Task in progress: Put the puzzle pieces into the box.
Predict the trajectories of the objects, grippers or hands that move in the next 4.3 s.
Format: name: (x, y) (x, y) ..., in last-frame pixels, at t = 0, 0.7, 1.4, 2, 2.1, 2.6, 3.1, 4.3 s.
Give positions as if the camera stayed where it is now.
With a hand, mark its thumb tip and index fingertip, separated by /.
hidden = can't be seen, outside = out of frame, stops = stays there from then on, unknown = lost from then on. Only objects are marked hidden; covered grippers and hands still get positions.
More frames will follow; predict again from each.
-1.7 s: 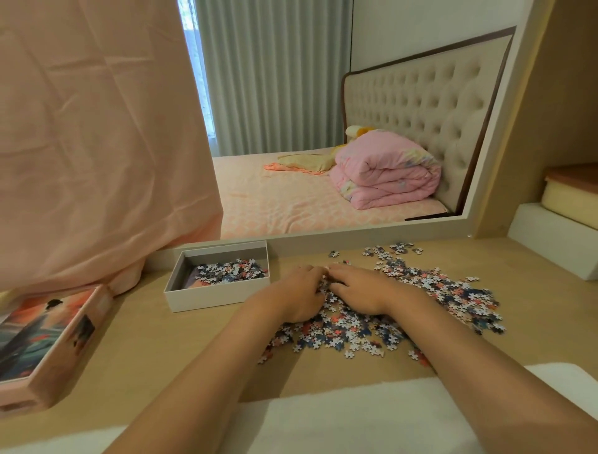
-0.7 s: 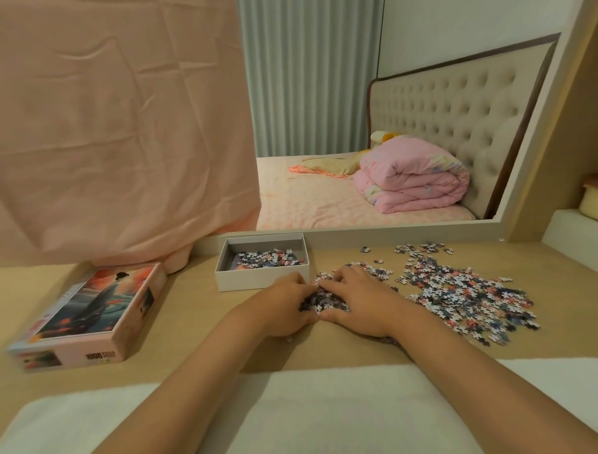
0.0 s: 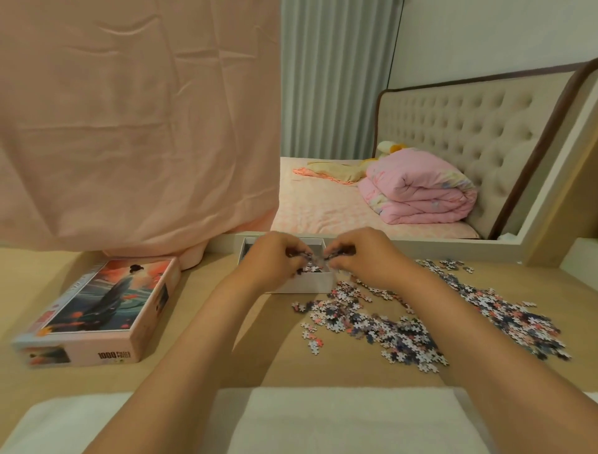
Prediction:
handful of puzzle pieces: (319, 254) (301, 263) hidden hidden hidden hidden hidden hidden
handful of puzzle pieces: hidden hidden (335, 313) (340, 310) (341, 310) (327, 287) (282, 258) hidden
left hand: (304, 259)/(311, 258) (290, 253)/(297, 248) (336, 343)/(329, 287) (340, 323)/(341, 306) (340, 321)/(341, 307) (327, 295)/(325, 290) (276, 259)/(282, 242) (344, 340)/(341, 294)
right hand: (330, 262)/(323, 255) (312, 245)/(304, 247) (339, 326)/(333, 285) (340, 319)/(331, 301) (344, 312)/(331, 301) (336, 299)/(333, 293) (288, 255)/(282, 256) (391, 361)/(383, 305)

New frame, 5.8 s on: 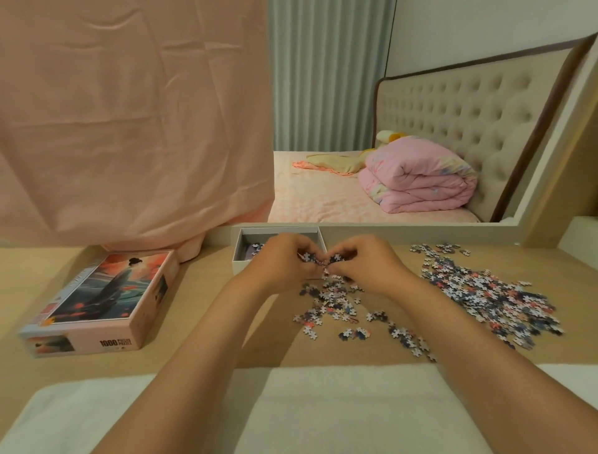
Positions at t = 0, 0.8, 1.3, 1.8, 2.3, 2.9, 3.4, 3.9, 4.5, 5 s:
handful of puzzle pieces: (322, 259) (283, 249) hidden hidden hidden hidden hidden hidden hidden hidden
handful of puzzle pieces: hidden hidden (315, 310) (332, 307) (344, 308) (330, 306) (327, 302) (314, 284) (279, 248) hidden
left hand: (323, 269)/(322, 262) (278, 249)/(282, 242) (297, 304)/(298, 288) (339, 320)/(331, 285) (347, 326)/(335, 286) (321, 321)/(315, 291) (319, 305)/(324, 294) (304, 287)/(309, 281) (272, 249)/(275, 240) (317, 269)/(323, 270)
right hand: (327, 269)/(322, 259) (298, 242)/(285, 237) (322, 295)/(309, 294) (343, 291)/(333, 289) (351, 341)/(348, 282) (338, 334)/(338, 281) (330, 307)/(321, 292) (321, 292)/(314, 288) (288, 247)/(281, 239) (328, 290)/(318, 282)

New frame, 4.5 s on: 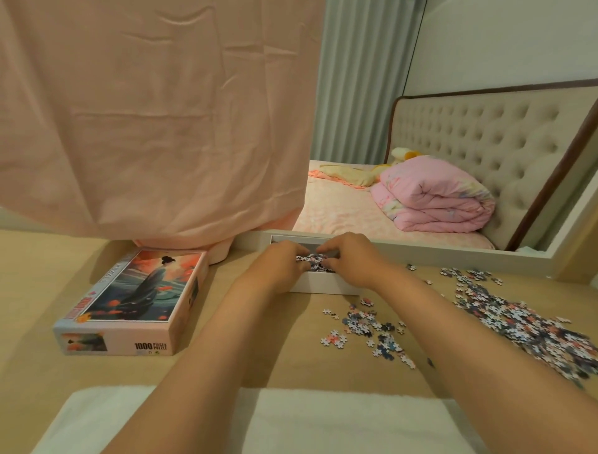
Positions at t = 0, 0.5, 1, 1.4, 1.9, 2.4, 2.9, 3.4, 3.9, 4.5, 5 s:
handful of puzzle pieces: hidden (361, 326) (392, 346) (402, 333) (371, 322) (366, 322) (358, 318) (354, 312) (329, 250) (326, 263) hidden
left hand: (308, 261)/(310, 251) (361, 287)/(366, 289) (416, 373)/(387, 308) (414, 346)/(402, 306) (382, 357)/(358, 293) (367, 351)/(350, 296) (360, 334)/(359, 314) (353, 317)/(353, 312) (323, 252)/(323, 252) (318, 262)/(327, 256) (355, 333)/(359, 309)
right hand: (324, 260)/(316, 250) (367, 309)/(355, 300) (423, 343)/(412, 295) (417, 351)/(413, 310) (394, 313)/(382, 287) (372, 342)/(378, 291) (357, 345)/(348, 307) (357, 318)/(350, 306) (338, 251)/(336, 246) (343, 245)/(334, 243) (379, 314)/(357, 311)

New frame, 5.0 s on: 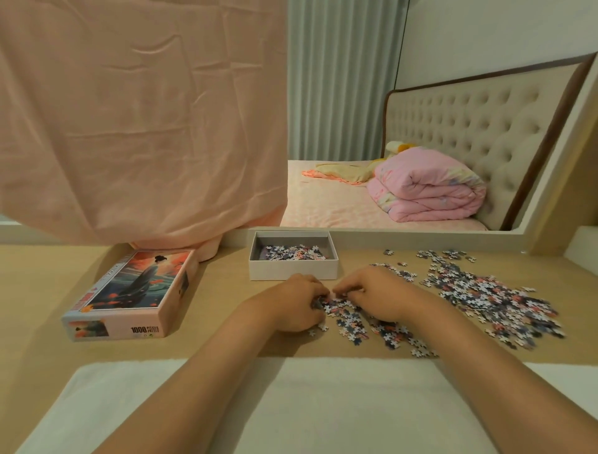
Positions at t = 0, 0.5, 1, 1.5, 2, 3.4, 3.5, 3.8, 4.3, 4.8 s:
handful of puzzle pieces: (340, 311) (352, 318) (373, 316) (359, 310) (332, 306) (320, 291) (321, 282) (306, 243) (276, 250) hidden
left hand: (326, 311)/(332, 291) (369, 342)/(348, 285) (403, 344)/(390, 295) (378, 321)/(377, 314) (343, 320)/(344, 283) (319, 294)/(324, 286) (320, 289)/(324, 283) (304, 250)/(306, 242) (273, 251)/(271, 238) (276, 264)/(288, 236)
right hand: (348, 292)/(329, 292) (422, 352)/(402, 312) (421, 334)/(406, 318) (377, 316)/(384, 312) (335, 319)/(337, 281) (322, 296)/(322, 290) (323, 290)/(322, 287) (308, 247)/(306, 243) (287, 255)/(279, 247) (282, 255)/(279, 256)

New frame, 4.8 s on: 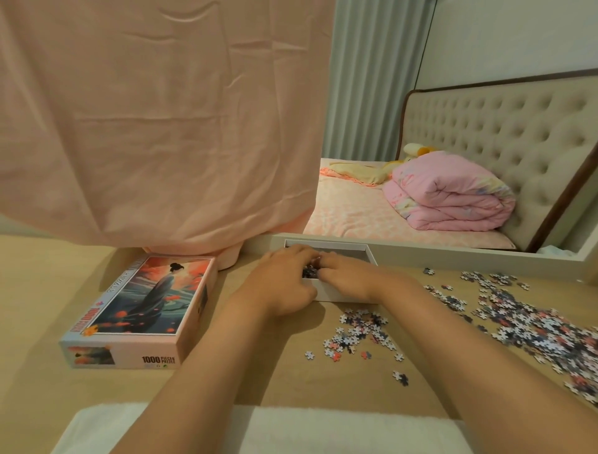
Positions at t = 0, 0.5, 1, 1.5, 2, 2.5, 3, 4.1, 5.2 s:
handful of puzzle pieces: (360, 330) (360, 330) (360, 330) (364, 343) (380, 341) (372, 337) (373, 322) (333, 271) hidden
small bunch of puzzle pieces: hidden hidden hidden hidden hidden hidden hidden (360, 344) (373, 345)
left hand: (312, 284)/(324, 249) (320, 292)/(321, 263) (342, 296)/(341, 285) (329, 340)/(331, 339) (367, 335)/(370, 328) (370, 351)/(365, 338) (373, 330)/(366, 321) (323, 272)/(335, 261) (366, 348)/(372, 329)
right hand: (317, 271)/(310, 271) (328, 271)/(323, 267) (362, 292)/(342, 290) (385, 318)/(360, 312) (380, 358)/(379, 334) (371, 353)/(368, 335) (374, 339)/(376, 331) (348, 269)/(333, 262) (385, 347)/(392, 355)

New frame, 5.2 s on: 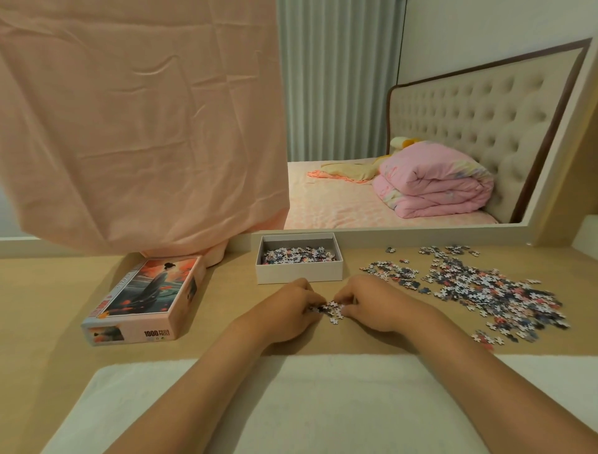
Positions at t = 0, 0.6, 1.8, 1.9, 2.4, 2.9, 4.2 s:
small bunch of puzzle pieces: (330, 310) (324, 306) (319, 299) (316, 293) (306, 244) (296, 254) hidden
few puzzle pieces: hidden hidden hidden hidden (306, 286) (306, 286) (319, 275)
left hand: (322, 312)/(330, 298) (326, 313)/(326, 293) (313, 304)/(316, 296) (315, 300)/(313, 293) (303, 248)/(304, 247) (286, 253)/(299, 245) (301, 302)/(303, 298)
right hand: (338, 310)/(344, 316) (322, 314)/(320, 300) (320, 310)/(321, 300) (319, 304)/(319, 299) (309, 245)/(306, 239) (310, 254)/(299, 255) (315, 276)/(315, 279)

